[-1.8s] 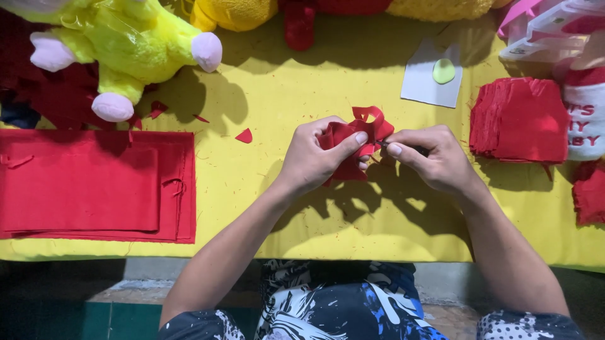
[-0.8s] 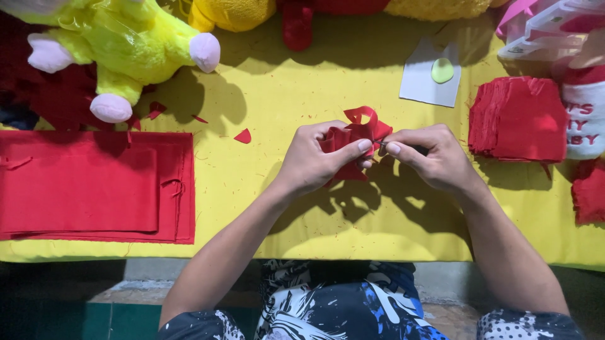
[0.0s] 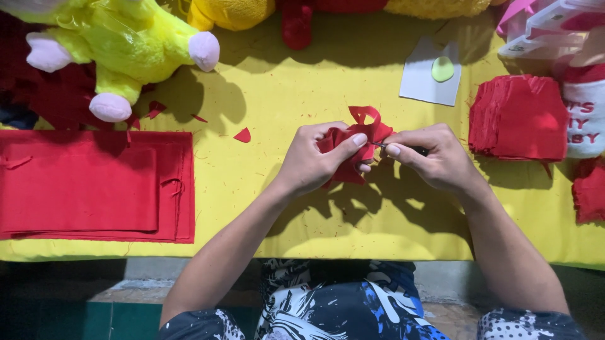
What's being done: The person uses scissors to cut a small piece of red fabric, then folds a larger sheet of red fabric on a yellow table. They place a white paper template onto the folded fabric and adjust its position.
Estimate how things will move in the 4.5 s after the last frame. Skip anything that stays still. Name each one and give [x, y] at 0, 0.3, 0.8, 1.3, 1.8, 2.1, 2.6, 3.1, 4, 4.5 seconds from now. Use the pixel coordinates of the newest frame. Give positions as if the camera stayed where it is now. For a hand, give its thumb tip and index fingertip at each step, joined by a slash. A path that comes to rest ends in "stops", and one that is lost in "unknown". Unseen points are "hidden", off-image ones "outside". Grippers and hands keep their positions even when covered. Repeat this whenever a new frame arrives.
left hand: [371, 139]/[370, 153] [373, 141]/[370, 157] [370, 142]/[370, 159] [370, 142]/[370, 159] [359, 145]/[369, 120] [353, 136]/[370, 126] [373, 152]/[376, 136] stops

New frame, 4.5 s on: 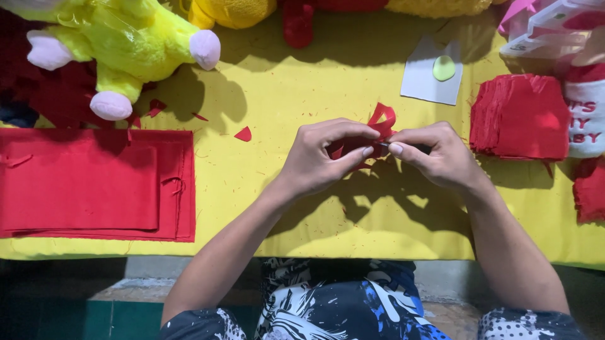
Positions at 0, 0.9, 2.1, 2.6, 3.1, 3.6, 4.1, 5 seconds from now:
right hand: [389, 146]/[380, 151] [388, 147]/[382, 156] [385, 148]/[382, 160] [382, 148]/[381, 160] [387, 147]/[385, 161] stops

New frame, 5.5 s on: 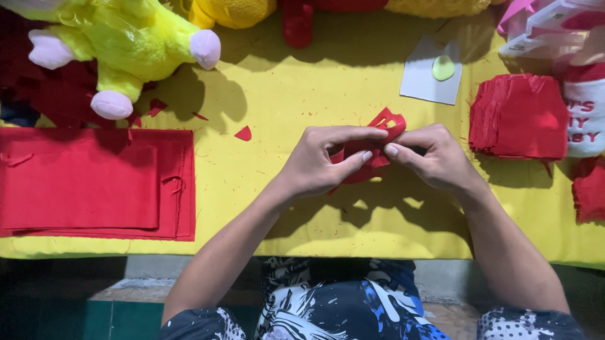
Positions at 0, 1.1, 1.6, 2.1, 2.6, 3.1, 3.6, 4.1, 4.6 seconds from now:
small black thread snips: [410, 148] [410, 149] [409, 149] [410, 149] [410, 149] [416, 138] [424, 125] [468, 98] [455, 107]
small red fabric piece: [365, 150] [365, 151] [364, 152] [365, 154] [365, 155] [362, 155] [361, 160] [358, 147] [356, 141]
jagged red fabric offcut: hidden hidden hidden hidden hidden [387, 111] [395, 126] [423, 115] [420, 130]
left hand: [368, 153]/[382, 133] [371, 154]/[385, 131] [374, 155]/[385, 128] [376, 155]/[386, 124] [377, 155]/[386, 124] [372, 148]/[380, 110] [367, 152]/[385, 121] [361, 137]/[376, 111] [350, 125]/[352, 86]
right hand: [384, 148]/[391, 163] [381, 149]/[387, 164] [384, 146]/[392, 164] [383, 145]/[390, 163] [383, 144]/[388, 162] [413, 137]/[397, 140] [392, 135]/[389, 116] [442, 96]/[445, 95] [437, 104]/[435, 105]

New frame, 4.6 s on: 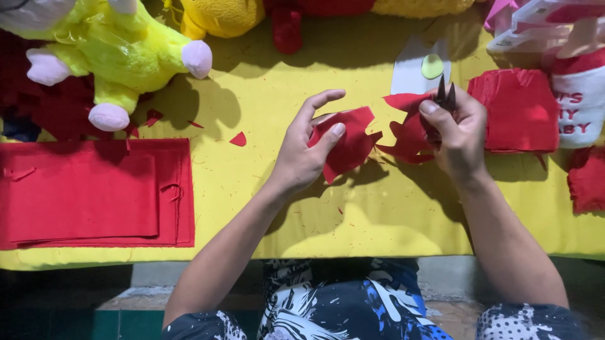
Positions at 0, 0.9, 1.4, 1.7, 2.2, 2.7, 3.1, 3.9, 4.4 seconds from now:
small black thread snips: [444, 104] [419, 125] [437, 115] [428, 127] [400, 136] [396, 141] stops
small red fabric piece: [346, 142] [360, 157] [362, 147] [358, 145] [350, 150] stops
jagged red fabric offcut: [410, 128] [391, 115] stops
left hand: [340, 127]/[340, 89] [357, 140]/[364, 95] [364, 139]/[366, 105] [359, 130]/[363, 129] [366, 141]/[365, 136] [363, 138]/[366, 131] [362, 142]/[366, 134] stops
right hand: [426, 102]/[425, 103] [384, 133]/[382, 122] [400, 121]/[400, 109] [395, 141]/[391, 123] [383, 142]/[375, 126] [380, 145]/[371, 132] [380, 144]/[373, 133] [385, 141]/[375, 132] [383, 145]/[377, 134]

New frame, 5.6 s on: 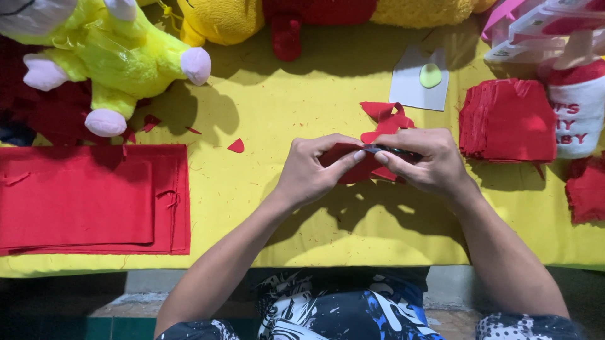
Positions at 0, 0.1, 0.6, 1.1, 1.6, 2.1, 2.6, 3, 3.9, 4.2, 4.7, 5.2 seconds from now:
small red fabric piece: [352, 162] [352, 163] [352, 161] [354, 166] [355, 166] [356, 167] [357, 168] [357, 169] [357, 170] [357, 169] [361, 173] [364, 177]
left hand: [361, 154]/[365, 147] [361, 153]/[365, 146] [363, 152]/[367, 146] [363, 154]/[368, 149] [363, 154]/[367, 148] [364, 156]/[370, 150] [361, 157]/[372, 154] [361, 156]/[371, 155] [362, 158]/[375, 157] [359, 156]/[372, 155] [361, 159]/[374, 159] [365, 164]/[375, 167]

